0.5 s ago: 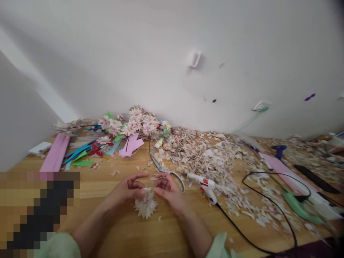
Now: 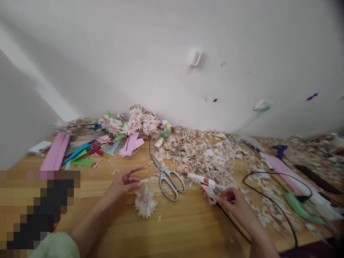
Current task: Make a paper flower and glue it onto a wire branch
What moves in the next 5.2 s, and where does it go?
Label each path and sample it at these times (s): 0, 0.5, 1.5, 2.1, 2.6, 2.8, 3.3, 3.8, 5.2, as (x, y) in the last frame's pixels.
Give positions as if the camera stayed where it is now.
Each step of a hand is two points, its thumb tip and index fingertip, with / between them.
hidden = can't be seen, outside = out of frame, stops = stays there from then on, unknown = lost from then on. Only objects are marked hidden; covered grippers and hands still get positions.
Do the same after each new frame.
small pale petal: (145, 181) (141, 177) (139, 177) (139, 177) (139, 177) (139, 177) (139, 176) (140, 176) (134, 168)
pale paper flower with pink center: (145, 203) (145, 203) (145, 203) (145, 203) (145, 203) (145, 203) (145, 203) (145, 203) (153, 188)
white hot glue gun: (205, 183) (193, 183) (168, 182) (168, 182) (168, 182) (168, 182) (180, 175) (197, 175) (198, 175)
left hand: (142, 184)/(143, 168) (139, 177)/(137, 167) (139, 178)/(135, 166) (138, 178)/(134, 167) (138, 178)/(134, 166) (138, 178)/(134, 166) (137, 178)/(131, 162) (139, 177)/(131, 159) (132, 171)/(123, 157)

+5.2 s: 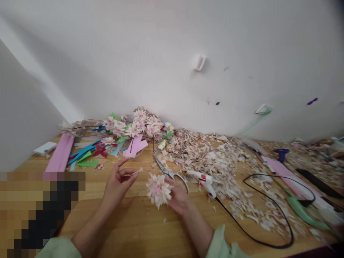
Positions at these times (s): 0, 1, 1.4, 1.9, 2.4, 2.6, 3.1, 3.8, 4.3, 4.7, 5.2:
small pale petal: (140, 170) (140, 170) (140, 172) (150, 187) hidden hidden hidden hidden hidden hidden hidden
pale paper flower with pink center: (159, 191) (160, 193) (160, 198) (159, 192) (163, 198) stops
left hand: (139, 173)/(129, 159) (138, 173)/(128, 161) (138, 174)/(130, 161) (143, 188)/(147, 182) (147, 199)/(157, 190) (148, 201)/(159, 191) (151, 201)/(162, 192) (149, 205)/(160, 191) (150, 208)/(160, 189) (149, 206)/(159, 185) (150, 207)/(159, 185)
right hand: (159, 183)/(157, 185) (163, 185)/(161, 185) (162, 191)/(162, 188) (163, 189)/(161, 191) (165, 191)/(162, 190) (165, 193)/(162, 196) (165, 191)/(161, 194) (164, 191)/(161, 193) (164, 189)/(162, 192) stops

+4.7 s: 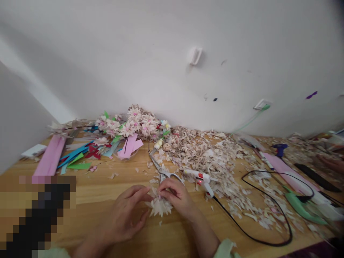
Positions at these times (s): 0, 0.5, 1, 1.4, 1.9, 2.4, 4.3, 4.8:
pale paper flower with pink center: (159, 203) (159, 203) (156, 196) (152, 199) (151, 198) (151, 196) (134, 209) (134, 209)
left hand: (143, 210)/(152, 188) (144, 211)/(152, 188) (146, 202)/(142, 170) (142, 203)/(142, 169) (139, 202)/(142, 168) (129, 181)/(144, 170) (105, 173)/(109, 163) (105, 174)/(110, 164)
right hand: (159, 191)/(157, 195) (159, 190)/(157, 194) (156, 186)/(159, 184) (152, 193)/(154, 186) (151, 192)/(153, 186) (151, 188)/(153, 186) unknown

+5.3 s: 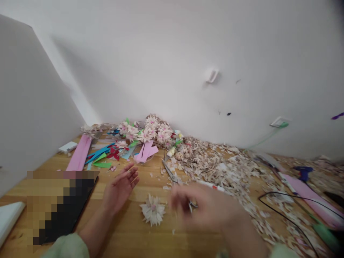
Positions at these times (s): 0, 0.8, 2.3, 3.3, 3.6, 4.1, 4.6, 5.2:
pale paper flower with pink center: (153, 211) (153, 211) (152, 215) (162, 180) (159, 184) (154, 185) (156, 167) (147, 154)
wire branch with pale flowers: (164, 135) (172, 124) (134, 152) (159, 184) (174, 167) stops
gray-handled scissors: (174, 180) (174, 180) (174, 180) (174, 180) (174, 180) (174, 180) (180, 185) (188, 183)
left hand: (130, 173)/(133, 163) (133, 175)/(134, 165) (141, 181)/(137, 181) (146, 186)/(141, 182) (158, 173)/(154, 164) (153, 174)/(155, 169) (156, 156)/(162, 155) (144, 144)/(151, 141)
right hand: (164, 172)/(162, 171) (168, 149)/(172, 154) (153, 212)/(153, 211) (172, 177)/(171, 177) (164, 181)/(161, 181) (172, 181)/(173, 166) (186, 197)/(184, 190) (189, 193)/(188, 188)

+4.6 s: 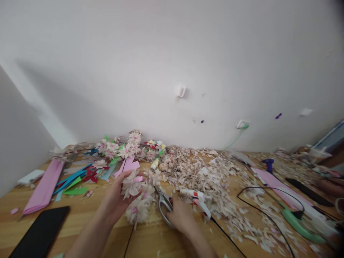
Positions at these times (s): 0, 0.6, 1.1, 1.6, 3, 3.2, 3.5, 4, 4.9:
pale paper flower with pink center: (132, 184) (122, 172) (127, 173) (132, 176) (143, 181) (143, 181) (143, 182) (136, 178) (127, 174)
gray-handled scissors: (163, 199) (169, 195) (173, 178) (156, 192) (154, 198) (155, 199) (155, 200) (170, 194) (169, 205)
left hand: (133, 173)/(139, 170) (119, 162)/(126, 158) (125, 164)/(128, 162) (129, 167)/(133, 164) (140, 171)/(143, 168) (140, 171)/(144, 169) (140, 171)/(144, 169) (132, 170)/(138, 166) (127, 166)/(131, 164)
right hand: (170, 211)/(169, 204) (172, 205)/(171, 200) (179, 191)/(178, 182) (152, 206)/(156, 197) (149, 215)/(148, 205) (148, 216)/(148, 205) (148, 217)/(149, 208) (166, 199)/(166, 201) (197, 212)/(204, 221)

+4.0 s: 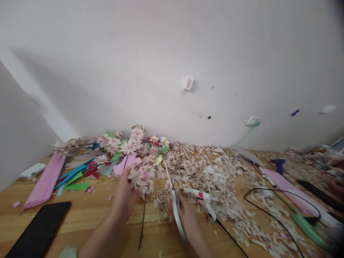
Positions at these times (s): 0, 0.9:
pale paper flower with pink center: (138, 177) (128, 173)
gray-handled scissors: (173, 193) (172, 205)
left hand: (133, 168)/(139, 164) (128, 164)/(132, 162)
right hand: (169, 199)/(169, 201) (202, 215)/(209, 224)

